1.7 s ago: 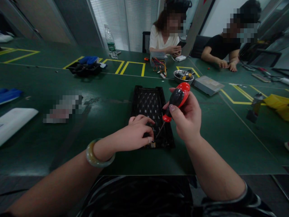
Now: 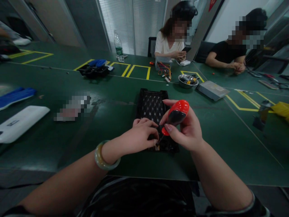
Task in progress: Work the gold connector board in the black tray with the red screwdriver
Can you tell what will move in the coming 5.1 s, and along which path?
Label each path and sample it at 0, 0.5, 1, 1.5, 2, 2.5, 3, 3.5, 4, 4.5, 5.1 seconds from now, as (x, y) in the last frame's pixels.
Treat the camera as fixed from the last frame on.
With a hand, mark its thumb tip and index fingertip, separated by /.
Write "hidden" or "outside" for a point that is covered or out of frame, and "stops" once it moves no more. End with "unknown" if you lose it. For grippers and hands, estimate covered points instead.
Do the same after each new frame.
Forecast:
red and black screwdriver: (172, 120) (174, 121) (171, 121) (181, 116) (184, 106) (180, 104) (186, 108) (189, 108) (191, 109) (183, 110) (186, 109)
left hand: (157, 141)/(158, 140) (157, 141)/(157, 141) (156, 141)/(159, 141) (157, 141)/(158, 141) (158, 140)/(159, 141) (157, 135)/(157, 136) (154, 124)/(155, 122) (111, 100)/(95, 96) (140, 109)/(139, 107) (160, 142)/(158, 139) (162, 142)/(160, 143)
right hand: (165, 128)/(166, 102) (167, 129)/(171, 101) (165, 131)/(172, 96) (178, 118)/(187, 94) (179, 107)/(192, 89) (173, 107)/(185, 90) (183, 109)/(197, 92) (185, 109)/(201, 91) (188, 108)/(202, 92) (180, 109)/(189, 94) (183, 107)/(191, 93)

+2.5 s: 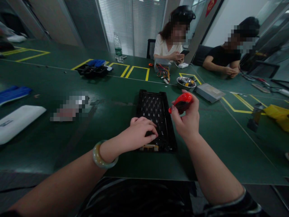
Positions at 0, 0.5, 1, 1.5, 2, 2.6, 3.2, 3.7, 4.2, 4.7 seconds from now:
red and black screwdriver: (179, 105) (185, 110) (188, 109) (190, 111) (183, 112) stops
left hand: (156, 136)/(156, 137) (153, 124)/(154, 123) (110, 101)/(94, 96) (139, 110)/(139, 108) (159, 142)/(157, 140) (161, 143)/(159, 144) (163, 143)/(160, 143) (164, 144)/(161, 143) (162, 145)/(161, 143) (163, 146)/(161, 144)
right hand: (172, 109)/(184, 92) (182, 110)/(196, 94) (184, 111)/(200, 93) (187, 110)/(200, 94) (179, 110)/(188, 96) (182, 108)/(190, 95) (180, 110)/(188, 95) (179, 111)/(186, 96) (178, 112)/(186, 96) (179, 112)/(188, 96)

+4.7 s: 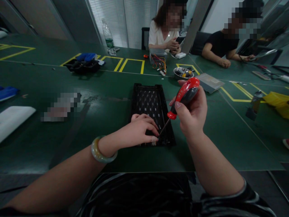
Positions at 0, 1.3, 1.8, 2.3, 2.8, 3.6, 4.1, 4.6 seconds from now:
red and black screwdriver: (179, 102) (174, 113) (173, 113) (193, 99) (170, 95) (150, 116) stops
left hand: (159, 140)/(157, 138) (158, 141)/(158, 138) (158, 141)/(157, 138) (159, 142)/(159, 135) (140, 102)/(143, 98) (136, 106)/(136, 99) (139, 106)/(132, 95) (134, 97)/(133, 95)
right hand: (173, 104)/(182, 85) (170, 120)/(167, 90) (165, 121)/(165, 104) (193, 97)/(197, 79) (166, 101)/(167, 90) (156, 117)/(143, 113) (163, 106)/(167, 95) unknown

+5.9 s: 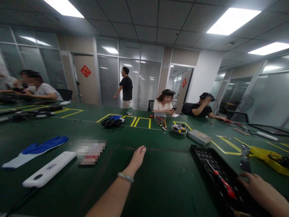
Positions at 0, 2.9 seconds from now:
left hand: (145, 148)/(144, 146) (147, 153)/(145, 148)

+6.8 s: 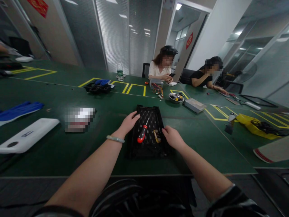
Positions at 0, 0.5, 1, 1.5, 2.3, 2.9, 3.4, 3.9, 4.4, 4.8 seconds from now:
gold connector board: (157, 136) (156, 134) (156, 134) (154, 132) (156, 134) (154, 133) (153, 137) (152, 135) stops
right hand: (161, 133)/(163, 131) (160, 138)/(162, 137) (163, 146)/(160, 149) (160, 143)/(160, 147) (157, 124)/(156, 126) (154, 134)/(157, 134) (155, 137)/(156, 136) (155, 136)/(155, 133) (152, 135)/(148, 134) (154, 136)/(147, 136)

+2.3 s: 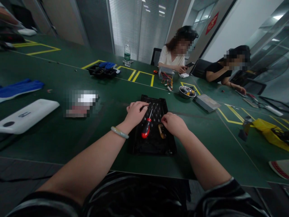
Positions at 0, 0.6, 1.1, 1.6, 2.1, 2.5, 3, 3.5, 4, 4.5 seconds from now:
gold connector board: (162, 131) (159, 130) (158, 134) (158, 132) (155, 134) (156, 134) (156, 132) (156, 134) (148, 149) (149, 150)
right hand: (164, 120)/(163, 122) (160, 131)/(162, 131) (160, 134)/(161, 133) (161, 133)/(161, 130) (157, 132)/(153, 130) (160, 133)/(152, 132) (161, 130)/(159, 131) (160, 134)/(159, 134) (153, 148)/(155, 149) (153, 149)/(155, 151)

